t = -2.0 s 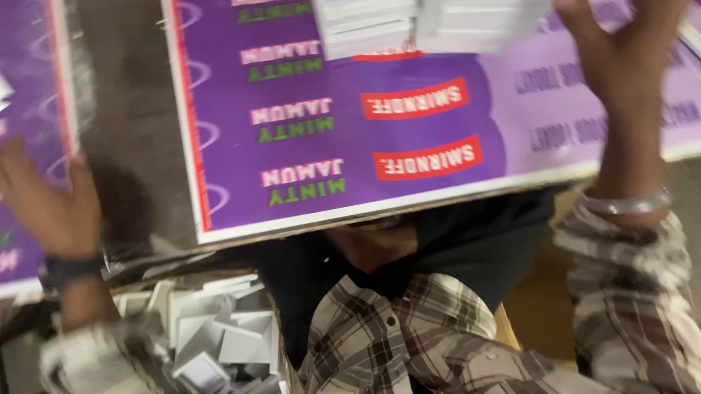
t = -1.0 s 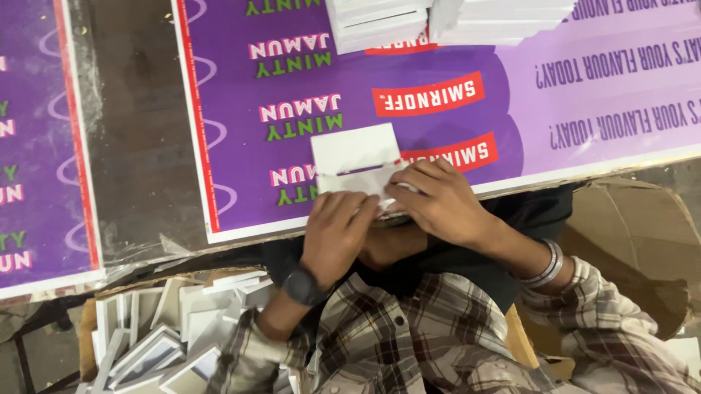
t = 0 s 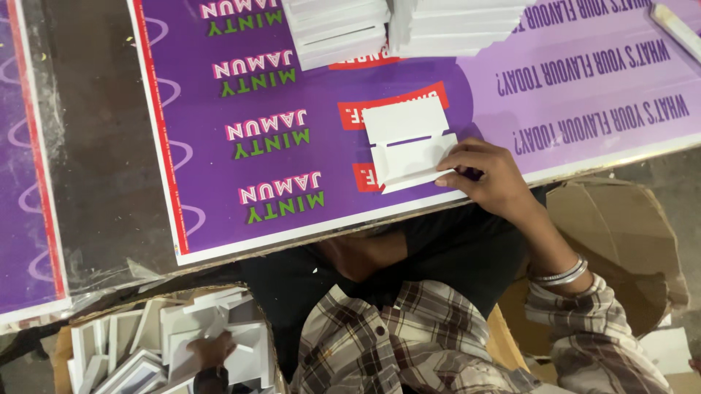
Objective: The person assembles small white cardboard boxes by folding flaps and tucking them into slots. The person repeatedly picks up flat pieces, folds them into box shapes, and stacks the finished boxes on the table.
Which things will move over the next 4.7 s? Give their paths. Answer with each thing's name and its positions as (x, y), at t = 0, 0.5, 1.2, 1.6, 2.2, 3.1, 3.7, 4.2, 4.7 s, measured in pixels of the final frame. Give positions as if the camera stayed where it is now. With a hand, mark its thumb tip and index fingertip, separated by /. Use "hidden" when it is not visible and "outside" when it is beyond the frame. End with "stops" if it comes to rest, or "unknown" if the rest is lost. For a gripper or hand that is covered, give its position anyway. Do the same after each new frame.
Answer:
white slotted cardboard flap piece: (410, 140) (411, 140) (455, 131) (376, 141) (329, 166) (335, 161) (339, 161) (336, 160) (341, 171)
shallow white cardboard tray: hidden (155, 344) (340, 164) (312, 169) (335, 174) (339, 170) (342, 169) (340, 168) (331, 161)
left hand: (231, 307)/(211, 316) (165, 322)/(138, 309) (336, 226)/(359, 204) (335, 232)/(316, 202) (336, 227)/(323, 200) (343, 219)/(326, 204) (338, 218)/(323, 202) (345, 220)/(328, 187) (345, 213)/(331, 187)
right hand: (439, 183)/(441, 167) (441, 181)/(442, 165) (482, 172)/(482, 159) (421, 183)/(420, 174) (382, 195)/(380, 174) (384, 191)/(377, 177) (396, 194)/(387, 184) (371, 220)/(366, 181) (352, 168)/(334, 144)

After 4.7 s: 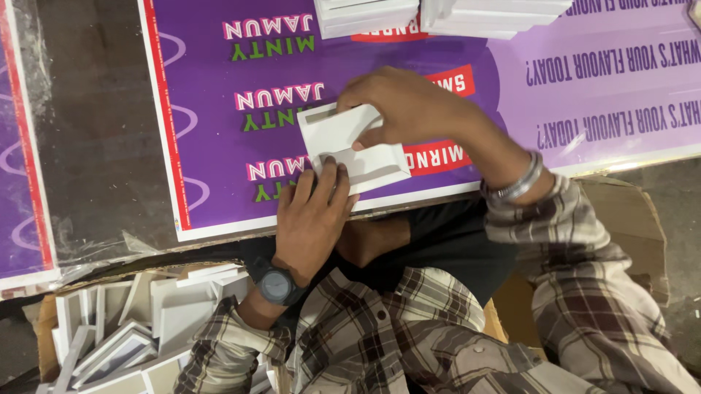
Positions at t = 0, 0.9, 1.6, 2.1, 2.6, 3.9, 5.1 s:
white slotted cardboard flap piece: (353, 151) (350, 143) (576, 60) hidden hidden hidden hidden
shallow white cardboard tray: (342, 140) (351, 151) (575, 68) hidden hidden hidden hidden
left hand: (352, 196)/(340, 168) (349, 200)/(339, 170) (293, 240)/(258, 215) (171, 294)/(152, 292) (228, 309)/(205, 299) (345, 191)/(362, 165) (366, 199)/(361, 184)
right hand: (362, 149)/(346, 121) (382, 196)/(388, 145) (634, 101)/(619, 81) outside (560, 50)/(558, 42) (443, 166)/(426, 153) (421, 185)/(424, 167)

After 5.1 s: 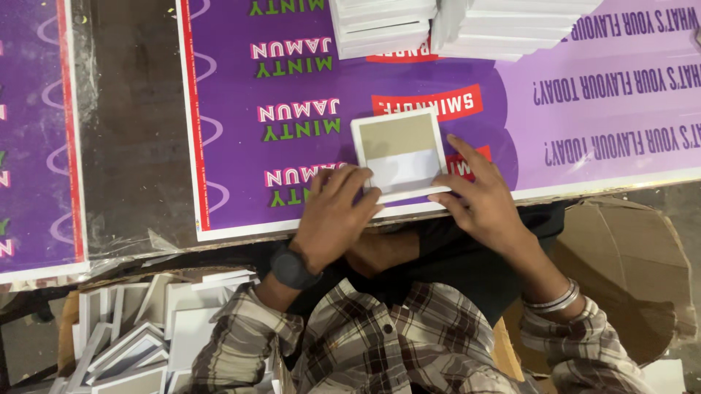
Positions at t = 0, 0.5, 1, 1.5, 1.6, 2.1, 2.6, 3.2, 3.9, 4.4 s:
white slotted cardboard flap piece: hidden hidden hidden outside outside (193, 121) (394, 214) (392, 149) stops
left hand: (377, 211)/(373, 196) (244, 141)/(221, 107) outside (26, 126)/outside (39, 131)/outside (184, 141)/(171, 125) (375, 221)/(381, 196) (381, 208)/(361, 158) (376, 205)/(370, 186) (380, 207)/(371, 188)
right hand: (432, 199)/(435, 182) (432, 195)/(437, 180) (432, 188)/(437, 173) (432, 188)/(438, 172) (433, 188)/(438, 172) (442, 192)/(449, 156) (458, 224)/(431, 226) (419, 198)/(415, 167) (435, 194)/(432, 174) (432, 200)/(430, 177)

